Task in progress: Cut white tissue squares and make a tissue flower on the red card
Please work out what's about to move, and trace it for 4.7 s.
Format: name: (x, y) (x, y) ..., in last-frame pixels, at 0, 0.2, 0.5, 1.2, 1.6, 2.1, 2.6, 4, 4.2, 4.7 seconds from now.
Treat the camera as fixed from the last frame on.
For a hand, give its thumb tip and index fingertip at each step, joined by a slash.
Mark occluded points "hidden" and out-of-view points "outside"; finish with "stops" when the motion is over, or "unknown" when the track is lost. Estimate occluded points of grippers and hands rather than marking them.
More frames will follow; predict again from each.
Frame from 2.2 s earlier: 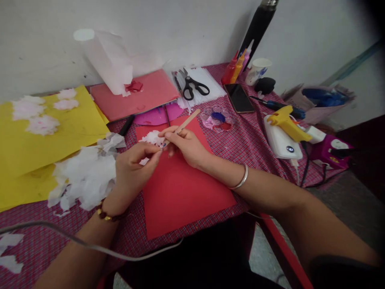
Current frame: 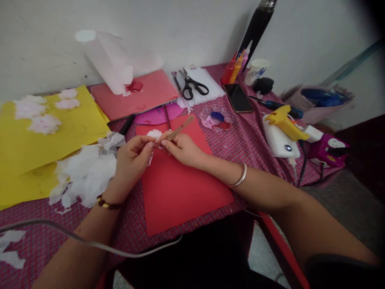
wooden craft stick: (178, 131) (177, 132) (178, 132) (178, 130) (178, 130) (179, 129) (179, 131) (183, 124) (183, 125) (180, 133)
left hand: (154, 144)/(156, 143) (158, 148)/(160, 144) (159, 150)/(161, 143) (161, 153)/(163, 142) (161, 153)/(163, 141) (161, 154)/(164, 138) (161, 154)/(163, 138) (152, 152)/(145, 161) (154, 152)/(154, 154) (153, 143)/(156, 144)
right hand: (161, 141)/(160, 148) (161, 142)/(161, 148) (161, 141)/(160, 148) (161, 142)/(160, 149) (162, 142)/(161, 148) (162, 142)/(162, 148) (162, 142)/(162, 148) (168, 136)/(164, 137) (166, 136)/(164, 137) (166, 140)/(162, 143)

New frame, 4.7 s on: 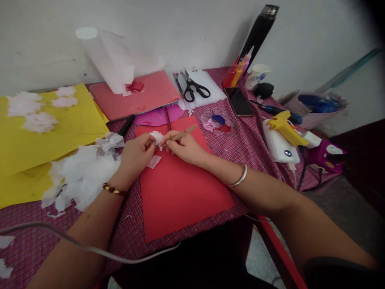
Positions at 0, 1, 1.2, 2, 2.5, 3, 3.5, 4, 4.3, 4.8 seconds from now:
wooden craft stick: (181, 135) (172, 142) (187, 129) (172, 141) (184, 131) (171, 147) (173, 145) (179, 139) (175, 141) (175, 140)
small white tissue square: (155, 161) (155, 161) (155, 161) (155, 161) (152, 159) (146, 154) (152, 150) (148, 144) stops
left hand: (153, 144)/(156, 145) (147, 141)/(151, 139) (144, 143)/(146, 141) (154, 158)/(155, 154) (154, 158)/(153, 158) (148, 159)/(145, 164) (154, 158)/(155, 152) (148, 154)/(140, 165) (144, 155)/(150, 154) (152, 149)/(152, 152)
right hand: (167, 142)/(163, 145) (162, 143)/(155, 146) (172, 133)/(167, 136) (163, 144)/(156, 149) (168, 135)/(163, 141) (161, 147)/(152, 150) (163, 145)/(154, 146) (165, 141)/(157, 146) (163, 146)/(156, 148) (163, 145)/(157, 147)

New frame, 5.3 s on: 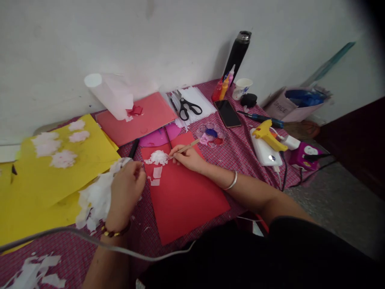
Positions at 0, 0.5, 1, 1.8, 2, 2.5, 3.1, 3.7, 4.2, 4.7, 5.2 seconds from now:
wooden craft stick: (185, 149) (186, 150) (184, 161) (183, 142) (187, 138) (188, 139) (181, 145) (178, 149) (179, 148) (178, 150) (182, 145)
small white tissue square: (158, 172) (153, 167) (159, 167) (166, 168) (161, 176) (175, 151) (168, 159) (166, 160) (166, 162) (165, 162) hidden
left hand: (142, 170)/(144, 168) (154, 169)/(148, 172) (160, 170)/(158, 169) (160, 161)/(158, 160) (153, 160)/(151, 161) (167, 163)/(169, 159) (160, 157)/(159, 159) (160, 157)/(159, 159) (160, 155)/(159, 159) (160, 155)/(158, 161) (145, 149)/(147, 149)
right hand: (174, 155)/(171, 157) (173, 155)/(171, 157) (168, 165)/(163, 167) (162, 139)/(160, 146) (159, 146)/(161, 147) (178, 139)/(179, 142) (170, 152)/(170, 155) (171, 152)/(170, 156) (171, 154)/(169, 159) (169, 156)/(168, 160) (171, 152)/(172, 155)

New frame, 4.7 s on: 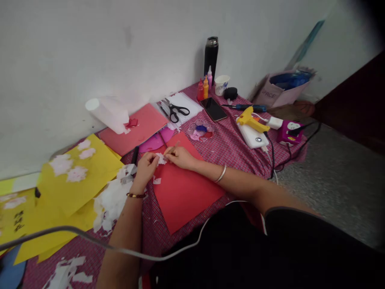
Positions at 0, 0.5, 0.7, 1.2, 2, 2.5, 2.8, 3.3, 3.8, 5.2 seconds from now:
wooden craft stick: (173, 149) (176, 145) (171, 150) (173, 147) (174, 147) (176, 147) (175, 148) (177, 146) (173, 152) (179, 144)
small white tissue square: (157, 181) (157, 181) (157, 181) (159, 181) (149, 173) hidden hidden hidden hidden hidden
small stack of tissue squares: hidden hidden hidden hidden hidden hidden hidden (143, 172) (151, 171) (153, 174)
left hand: (157, 157)/(157, 162) (141, 151)/(144, 152) (157, 173)/(155, 176) (160, 181)/(157, 183) (153, 177)/(152, 172) (115, 193)/(111, 204) (138, 202)/(142, 196) (145, 172)/(140, 171) (153, 169)/(153, 170) (157, 171)/(157, 171)
right hand: (166, 156)/(166, 160) (167, 152)/(168, 155) (165, 157)/(165, 162) (166, 154)/(165, 157) (168, 153)/(167, 158) (167, 154)/(167, 158) (165, 156)/(167, 159) (166, 152)/(166, 155) (166, 159)/(168, 166) (168, 147)/(169, 151)

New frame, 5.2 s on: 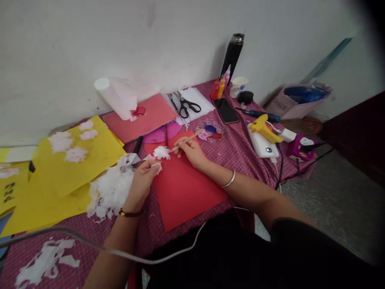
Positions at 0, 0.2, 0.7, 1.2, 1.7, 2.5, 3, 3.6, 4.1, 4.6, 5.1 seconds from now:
wooden craft stick: (187, 140) (180, 152) (178, 155) (179, 155) (182, 151) (182, 162) (183, 155) (182, 150) (178, 139) (184, 144) (185, 147)
small stack of tissue squares: (156, 167) (154, 167) (155, 169) (154, 169) (156, 171) (171, 182) stops
small white tissue square: hidden hidden hidden hidden hidden (166, 165) (153, 164) (156, 165) (164, 149) (167, 154) (168, 153)
left hand: (161, 165)/(160, 165) (157, 163)/(156, 164) (158, 163)/(158, 165) (152, 161)/(152, 159) (158, 173)/(155, 159) (168, 169)/(166, 165) (157, 166)/(153, 164) (149, 161)/(155, 165) (164, 154)/(164, 152) (160, 156)/(163, 149) (167, 152)/(166, 154)
right hand: (176, 141)/(175, 146) (166, 158)/(164, 160) (166, 159)/(162, 161) (166, 160)/(162, 163) (169, 154)/(166, 155) (166, 163)/(169, 161) (168, 160)/(162, 165) (167, 156)/(165, 158) (166, 133)/(165, 141) (176, 144)/(175, 148) (174, 149)/(174, 152)

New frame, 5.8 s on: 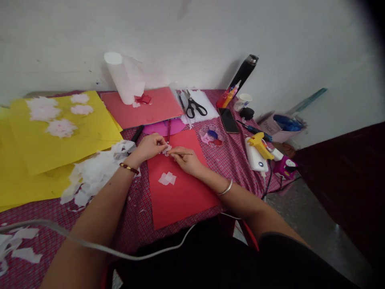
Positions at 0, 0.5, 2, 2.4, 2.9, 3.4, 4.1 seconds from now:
wooden craft stick: (181, 153) (188, 143) (184, 144) (177, 148) (172, 150) (183, 145) (181, 144)
right hand: (172, 154)/(166, 155) (179, 142)/(175, 146) (174, 145)/(170, 151) (169, 151)/(165, 156) (165, 158)/(160, 159) (173, 146)/(169, 152) (172, 145)/(170, 151)

